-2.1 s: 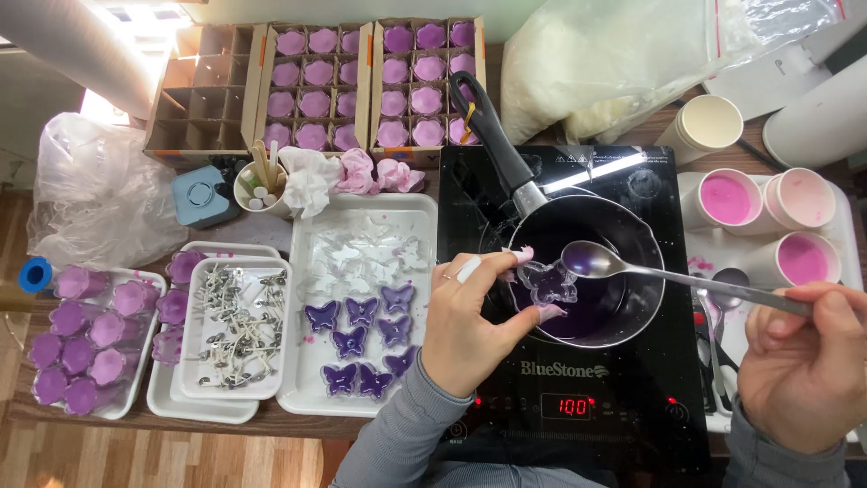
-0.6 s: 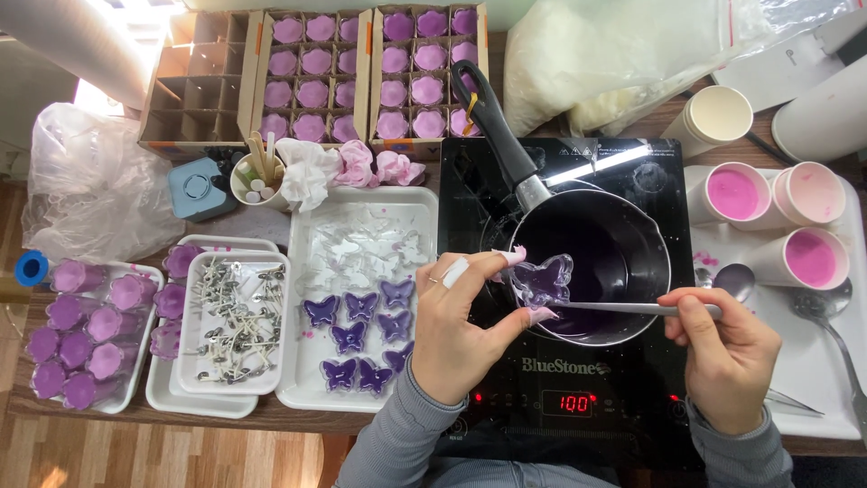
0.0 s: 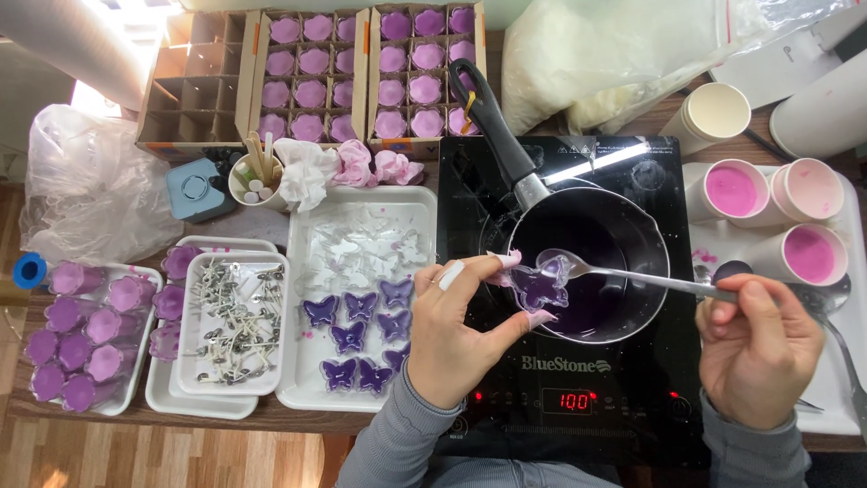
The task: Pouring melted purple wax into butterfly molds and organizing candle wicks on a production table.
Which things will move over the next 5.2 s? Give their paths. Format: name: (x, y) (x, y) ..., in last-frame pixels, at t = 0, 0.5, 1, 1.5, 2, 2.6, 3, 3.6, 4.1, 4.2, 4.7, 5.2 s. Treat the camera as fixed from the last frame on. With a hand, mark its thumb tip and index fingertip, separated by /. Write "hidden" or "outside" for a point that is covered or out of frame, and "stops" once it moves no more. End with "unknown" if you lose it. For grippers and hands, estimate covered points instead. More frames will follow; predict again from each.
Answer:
long metal spoon: (643, 278) (687, 278) (665, 323) (675, 268) (619, 299) (653, 269) (691, 273) (685, 326) (646, 256) (637, 257) (616, 280) (668, 249)
clear butterfly mold: (539, 286) (551, 284) (551, 279) (544, 283) (532, 279) (538, 290) (555, 288) (556, 284) (524, 274) (520, 274) (509, 272) (534, 278)
left hand: (543, 322)/(513, 260) (557, 313)/(532, 256) (554, 313)/(528, 254) (545, 317)/(521, 257) (530, 312)/(508, 254) (540, 326)/(514, 265) (556, 323)/(534, 261) (559, 318)/(534, 260) (529, 313)/(496, 258) (527, 313)/(493, 257) (516, 309)/(483, 253) (535, 314)/(508, 258)
right hand: (751, 291)/(729, 299) (840, 296)/(805, 308) (833, 388)/(801, 365) (787, 288)/(760, 297) (683, 291)/(664, 292) (764, 285)/(741, 294) (841, 297)/(804, 306) (861, 386)/(814, 368) (727, 261)/(709, 265) (700, 261)/(684, 262) (708, 273)/(682, 279) (794, 258)/(763, 266)

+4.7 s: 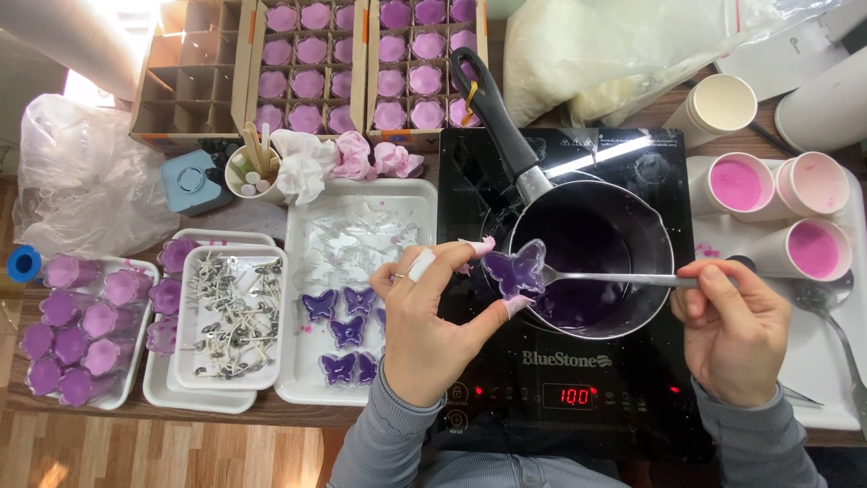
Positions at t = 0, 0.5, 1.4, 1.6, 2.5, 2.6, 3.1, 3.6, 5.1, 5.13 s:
long metal spoon: (620, 278) (674, 246) (691, 296) (705, 254) (619, 280) (619, 275) (688, 243) (690, 276) (624, 288) (624, 287)
clear butterfly mold: (515, 270) (540, 276) (549, 274) (549, 270) (528, 267) (529, 267) (545, 277) (557, 270) (539, 266) (539, 266)
left hand: (522, 307)/(488, 250) (541, 312)/(514, 255) (557, 305)/(532, 248) (552, 306)/(524, 251) (531, 306)/(500, 249) (532, 306)/(501, 248) (544, 310)/(520, 254) (564, 302)/(538, 247) (534, 302)/(514, 245) (534, 301)/(514, 244)
right hand: (714, 271)/(688, 277) (803, 256)/(771, 265) outside/(819, 339) (863, 274)/(822, 291) (711, 275)/(684, 278) (720, 273)/(690, 277) (831, 257)/(795, 260) (832, 286)/(797, 298) (704, 278)/(678, 283) (707, 277)/(680, 282)

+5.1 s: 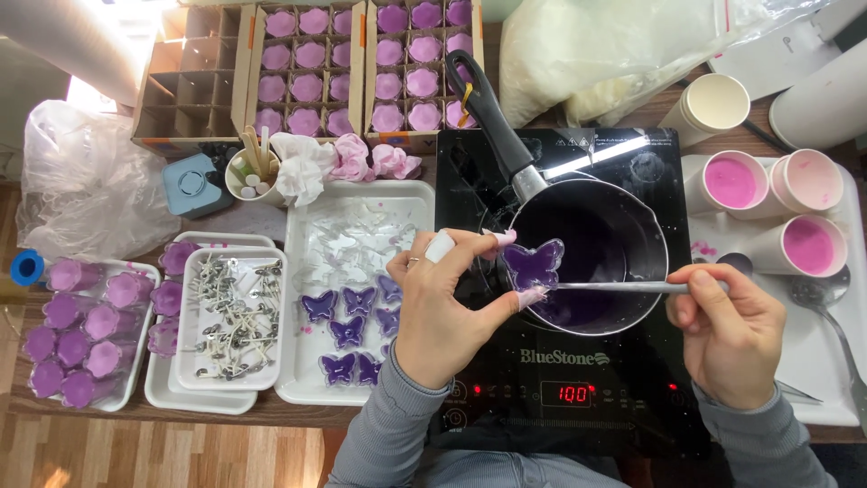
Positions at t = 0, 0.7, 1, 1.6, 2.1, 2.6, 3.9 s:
long metal spoon: (620, 286) (684, 247) (685, 270) (673, 301) (641, 261) (626, 287) (681, 286)
clear butterfly mold: (534, 266) (545, 271) (551, 272) (548, 273) (542, 267) (535, 265) (550, 271)
left hand: (530, 301)/(509, 244) (547, 305)/(524, 249) (559, 303)/(536, 243) (556, 304)/(531, 245) (544, 301)/(521, 245) (538, 299)/(512, 245) (559, 301)/(535, 245)
right hand: (702, 276)/(676, 281) (820, 259)/(786, 265) (827, 274)/(792, 286) (820, 354)/(802, 335) (713, 262)/(696, 267) (709, 278)/(681, 282) (828, 305)/(798, 301)

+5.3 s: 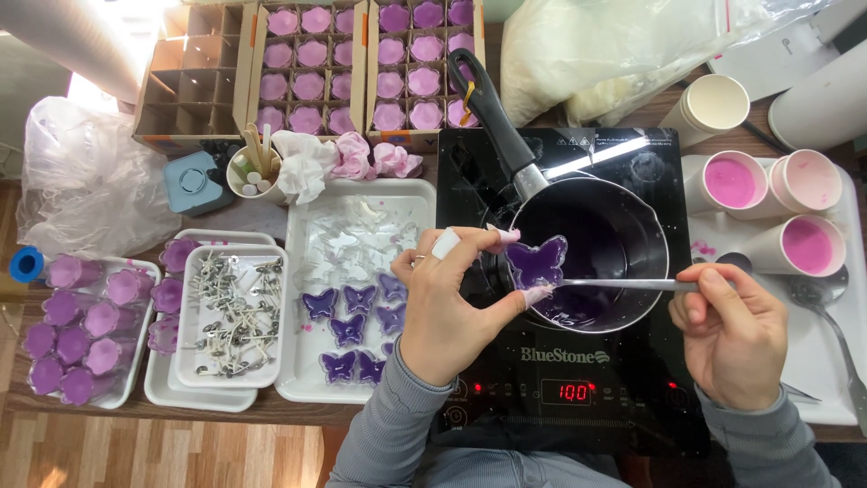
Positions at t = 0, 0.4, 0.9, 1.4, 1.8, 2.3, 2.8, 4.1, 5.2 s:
long metal spoon: (620, 283) (659, 250) (689, 254) (677, 297) (678, 250) (635, 272) (595, 277) hidden hidden
clear butterfly mold: (536, 263) (543, 272) (550, 271) (548, 269) (537, 269) (503, 303) (449, 349) (300, 379) (320, 335)
left hand: (534, 298)/(511, 243) (545, 306)/(519, 252) (558, 304)/(532, 249) (557, 299)/(531, 244) (543, 304)/(517, 246) (507, 340)/(477, 283) (454, 385)/(420, 327) (306, 407)/(276, 360) (312, 372)/(280, 333)
right hand: (713, 274)/(685, 279) (771, 262)/(749, 273) (840, 257)/(804, 270) (816, 341)/(803, 326) (806, 274)/(780, 286) (692, 289)/(687, 286) (610, 356)/(635, 339) (321, 402)/(303, 359) (333, 356)/(327, 318)

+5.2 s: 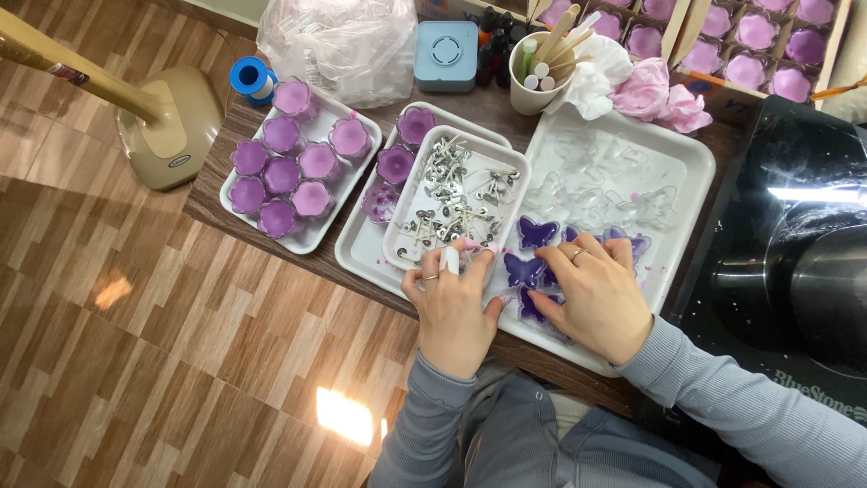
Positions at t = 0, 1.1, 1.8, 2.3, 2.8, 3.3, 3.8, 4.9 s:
small white tray of candle wicks: (457, 203) (459, 194) (461, 193) (462, 192) (461, 192) (466, 192) (468, 195) (490, 201)
left hand: (504, 305)/(491, 254) (494, 288)/(482, 241) (502, 292)/(495, 239) (501, 292)/(491, 236) (502, 290)/(489, 237) (514, 259)/(520, 229) (531, 235)/(534, 210) (561, 239)/(563, 181)
right hand: (533, 298)/(542, 257) (522, 289)/(535, 254) (522, 288)/(537, 256) (520, 290)/(538, 254) (524, 293)/(539, 254) (585, 254)/(581, 240) (591, 233)/(591, 222) (595, 226)/(581, 224)

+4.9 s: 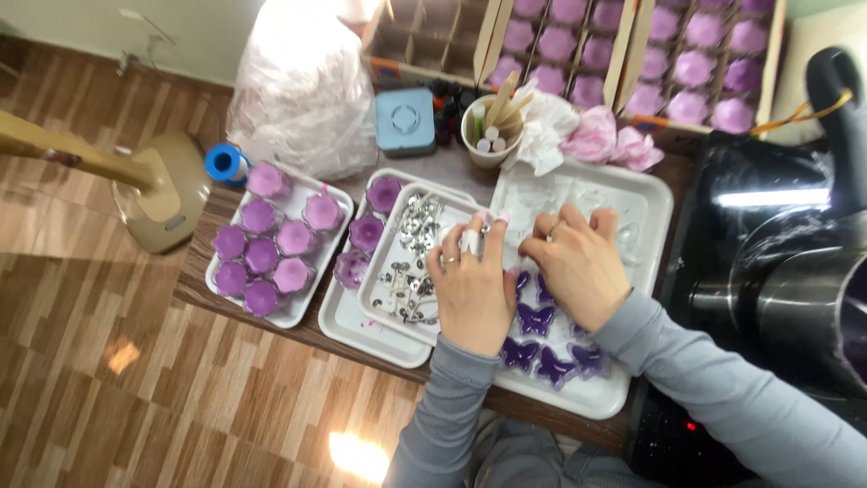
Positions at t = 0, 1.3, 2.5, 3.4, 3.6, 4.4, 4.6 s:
long metal spoon: hidden outside (857, 338) outside outside outside outside
clear butterfly mold: hidden (797, 414) (822, 396) outside outside outside outside
left hand: (509, 274)/(499, 221) (800, 445)/(782, 365) (816, 435)/(802, 350) outside outside outside outside
right hand: (540, 258)/(527, 256) outside outside outside outside outside outside

